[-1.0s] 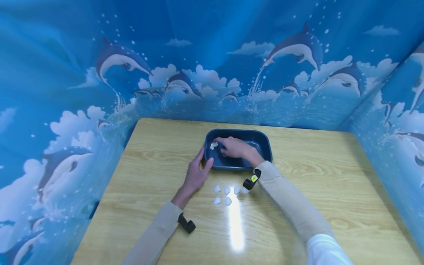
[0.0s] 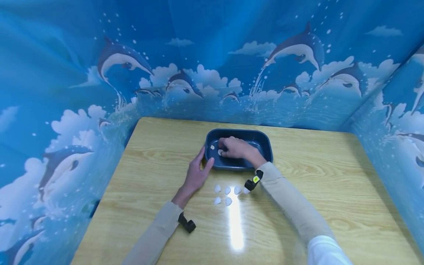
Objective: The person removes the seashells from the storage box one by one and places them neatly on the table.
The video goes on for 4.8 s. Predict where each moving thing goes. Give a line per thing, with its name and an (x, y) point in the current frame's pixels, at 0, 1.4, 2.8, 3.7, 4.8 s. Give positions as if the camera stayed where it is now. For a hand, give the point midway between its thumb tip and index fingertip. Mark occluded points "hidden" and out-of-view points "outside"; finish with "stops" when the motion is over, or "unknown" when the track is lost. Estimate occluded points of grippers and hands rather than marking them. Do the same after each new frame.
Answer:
white seashell: (221, 152) (223, 157) (234, 167) (239, 196) (239, 200)
right hand: (219, 151) (221, 158) (235, 169) (238, 198) (237, 187)

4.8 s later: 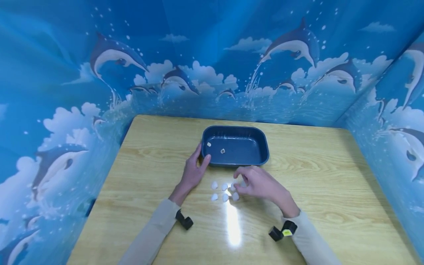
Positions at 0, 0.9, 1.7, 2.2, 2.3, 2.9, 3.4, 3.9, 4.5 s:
small cream seashell: (209, 144) (209, 144) (209, 144) (209, 148) (210, 149) (215, 152) stops
right hand: (234, 184) (226, 153) (214, 145) (207, 148) (208, 150) (214, 153) (216, 154) (215, 155) (216, 151)

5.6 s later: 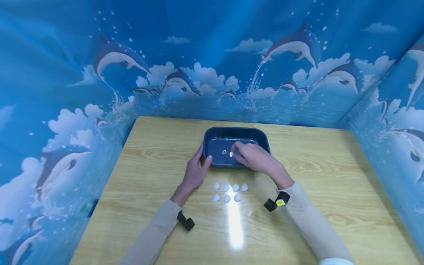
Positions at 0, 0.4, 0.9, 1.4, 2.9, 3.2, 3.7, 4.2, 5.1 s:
small cream seashell: (231, 154) (243, 168) (255, 185) (255, 187) hidden hidden hidden hidden (253, 187)
small seashell with dark center: (224, 152) (224, 152) (224, 152) (224, 152) (224, 152) (225, 152) (225, 151) (226, 150) (232, 147)
right hand: (232, 155) (244, 170) (256, 186) (255, 186) (224, 152) (223, 152) (224, 151) (225, 150) (231, 148)

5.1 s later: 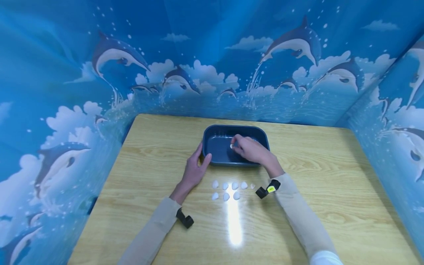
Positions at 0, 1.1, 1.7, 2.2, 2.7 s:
small seashell with dark center: (232, 146) (255, 173) (257, 185) stops
right hand: (231, 147) (254, 175) (258, 187) stops

